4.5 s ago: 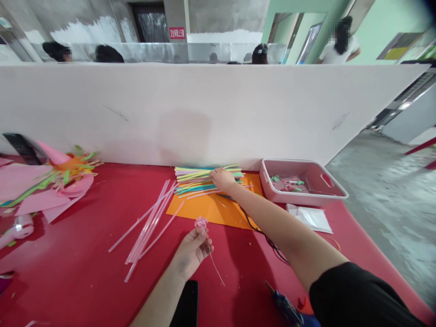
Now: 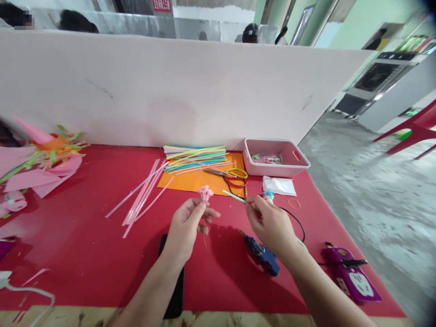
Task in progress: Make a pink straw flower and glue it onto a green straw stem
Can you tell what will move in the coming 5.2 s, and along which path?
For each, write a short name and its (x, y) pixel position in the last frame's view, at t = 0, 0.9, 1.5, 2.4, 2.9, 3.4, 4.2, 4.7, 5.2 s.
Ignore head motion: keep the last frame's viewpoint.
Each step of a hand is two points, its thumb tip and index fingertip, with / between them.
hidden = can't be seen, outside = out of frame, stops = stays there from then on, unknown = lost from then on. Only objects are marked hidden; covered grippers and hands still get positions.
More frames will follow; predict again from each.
pink straw flower: (206, 193) (234, 222) (212, 229) (201, 242) (201, 242) (201, 242) (201, 242) (201, 242) (203, 236)
green straw: (243, 201) (264, 221) (255, 217) (200, 176) (184, 183) (191, 186) (180, 210) (176, 218) (164, 234)
yellow-handled scissors: (230, 174) (230, 174) (230, 174) (230, 174) (226, 171) (219, 194) (218, 201) (230, 174) (232, 181)
left hand: (207, 202)/(205, 206) (207, 217)/(207, 209) (211, 223)/(213, 224) (194, 182)/(196, 193) (189, 181)/(186, 185) (197, 183)/(193, 185) (197, 186)/(194, 191) (190, 200)/(195, 195) (197, 247)/(214, 246)
right hand: (249, 206)/(245, 206) (231, 219)/(227, 218) (257, 221)/(257, 221) (222, 171)/(223, 164) (230, 178)/(235, 174) (216, 200)/(231, 211) (212, 208)/(229, 217) (234, 181)/(238, 177) (260, 217)/(257, 219)

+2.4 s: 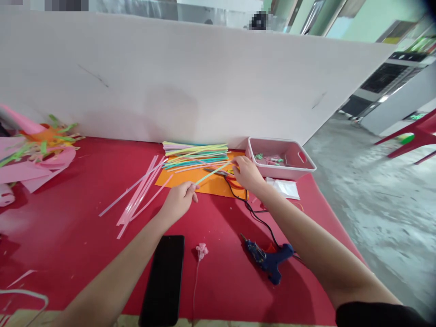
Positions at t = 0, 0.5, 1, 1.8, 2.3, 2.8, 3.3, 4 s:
pink straw flower: (202, 251) (202, 251) (202, 251) (202, 251) (202, 251) (204, 244) (207, 237) (223, 242)
green straw: (203, 179) (185, 187) (193, 189) (180, 216) (175, 227) (161, 244) (194, 243) (192, 302)
yellow-handled scissors: (228, 174) (232, 173) (227, 204) (225, 212) (236, 177) (238, 185) stops
blue hot glue gun: (268, 260) (268, 260) (268, 260) (268, 260) (268, 260) (268, 260) (263, 259) (279, 223)
left hand: (197, 186)/(198, 198) (191, 184)/(187, 188) (199, 186)/(195, 189) (200, 190)/(196, 195) (192, 205)/(197, 200) (198, 259)/(217, 259) (213, 245)/(213, 234) (232, 256)/(229, 240)
right hand: (227, 173)/(228, 165) (235, 181)/(240, 176) (222, 208)/(237, 221) (216, 216)/(235, 227) (239, 184)/(243, 180) (268, 226)/(264, 228) (281, 266)/(263, 254) (243, 242)/(246, 229)

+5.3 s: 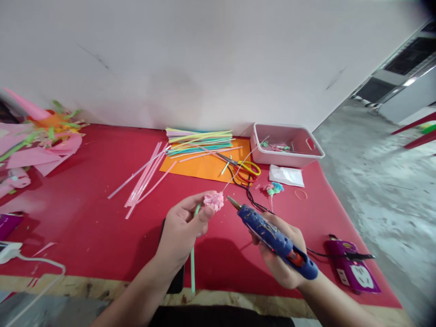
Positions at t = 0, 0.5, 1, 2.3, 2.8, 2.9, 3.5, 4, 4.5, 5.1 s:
pink straw flower: (214, 201) (215, 207) (215, 206) (212, 217) stops
green straw: (193, 253) (191, 260) (189, 266) (173, 289) (186, 278) (187, 274) (183, 237) (183, 279) (180, 288) (180, 284)
blue hot glue gun: (274, 238) (276, 250) (279, 248) (283, 260) (283, 266) (285, 267) (287, 265) (284, 269) (284, 269) (276, 259)
left hand: (212, 205)/(213, 195) (215, 217)/(212, 198) (211, 212)/(214, 198) (204, 215)/(219, 214) (215, 226)/(214, 207) (217, 228)/(212, 206) (216, 230)/(204, 209) (214, 231)/(210, 211) (208, 221)/(219, 215) (209, 214)/(219, 213)
right hand: (261, 249)/(255, 236) (265, 256)/(260, 239) (274, 256)/(260, 239) (268, 259)/(261, 250) (270, 268)/(258, 250) (270, 266)/(261, 250) (269, 260)/(265, 252) (267, 258)/(261, 249) (266, 259)/(261, 252) (264, 266)/(257, 248)

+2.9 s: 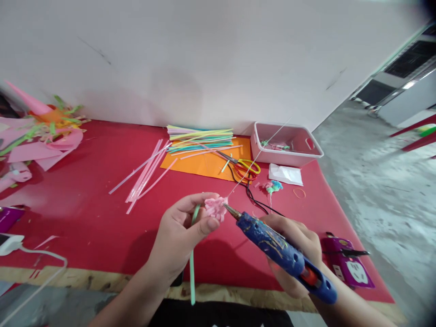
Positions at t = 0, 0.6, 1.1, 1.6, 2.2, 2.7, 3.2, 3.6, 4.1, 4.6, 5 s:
pink straw flower: (215, 208) (215, 209) (215, 208) (215, 207) (214, 205) (214, 209) (213, 209) (214, 217) (210, 200) (209, 200) (210, 205)
green straw: (191, 257) (187, 224) (188, 261) (185, 268) (185, 266) (185, 266) (187, 267) (175, 278) (183, 261) (186, 238) (184, 258)
blue hot glue gun: (283, 254) (285, 252) (281, 256) (281, 255) (274, 247) (270, 248) (265, 243) (263, 249) (271, 239) (267, 240) (269, 245)
left hand: (220, 216)/(214, 197) (219, 218)/(208, 198) (216, 218)/(212, 201) (212, 208)/(221, 205) (212, 203)/(221, 203) (212, 203)/(221, 217) (212, 201)/(224, 201) (217, 210)/(208, 223) (207, 196)/(212, 204) (214, 213)/(206, 192) (207, 210)/(207, 192)
right hand: (270, 252)/(261, 237) (268, 247)/(264, 238) (266, 245)/(261, 237) (265, 246)/(260, 240) (264, 253)/(257, 236) (260, 256)/(254, 237) (257, 251)/(252, 235) (266, 251)/(254, 233) (266, 238)/(259, 227) (258, 247)/(254, 231) (263, 248)/(257, 236)

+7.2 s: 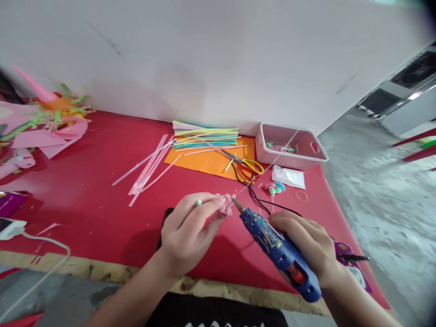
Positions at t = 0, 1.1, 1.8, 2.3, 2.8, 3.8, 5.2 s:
pink straw flower: (225, 204) (233, 209) (237, 209) (234, 214) (236, 240) (217, 197) (239, 217)
green straw: (199, 203) (198, 267) (191, 278) (180, 282) (174, 267) (183, 254) (240, 223)
blue hot glue gun: (278, 251) (301, 271) (299, 265) (304, 267) (283, 239) (267, 217) (287, 209)
left hand: (220, 209)/(224, 203) (236, 219)/(228, 204) (235, 212)/(236, 219) (230, 216)/(237, 226) (234, 246)/(234, 231) (215, 199)/(219, 200) (235, 219)/(241, 218)
right hand: (277, 249)/(270, 233) (290, 247)/(280, 241) (290, 246)/(279, 238) (294, 250)/(283, 239) unknown

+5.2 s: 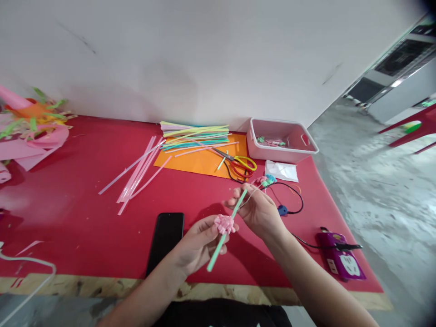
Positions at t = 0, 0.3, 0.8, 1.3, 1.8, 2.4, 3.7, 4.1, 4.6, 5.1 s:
pink straw flower: (224, 223) (219, 213) (221, 210) (220, 212) (223, 218) (221, 216) (228, 223) (230, 218) (240, 197) (248, 197)
green straw: (228, 229) (273, 220) (261, 223) (255, 237) (255, 239) (249, 231) (232, 209) (247, 197) (249, 242) (228, 255)
left hand: (220, 227)/(228, 223) (216, 215)/(221, 212) (220, 215)/(219, 203) (217, 217)/(217, 203) (220, 210)/(223, 203) (224, 208)/(226, 203) (230, 201)/(226, 201) (229, 201)/(223, 199) (217, 192)/(213, 194) (227, 209)/(223, 210)
right hand: (247, 185)/(245, 192) (262, 177)/(263, 184) (234, 201)/(229, 206) (227, 211)/(223, 203) (225, 209)/(219, 198) (231, 205)/(223, 189) (236, 209)/(233, 211) (233, 202)/(234, 205) (237, 218)/(237, 200) (232, 208)/(231, 216)

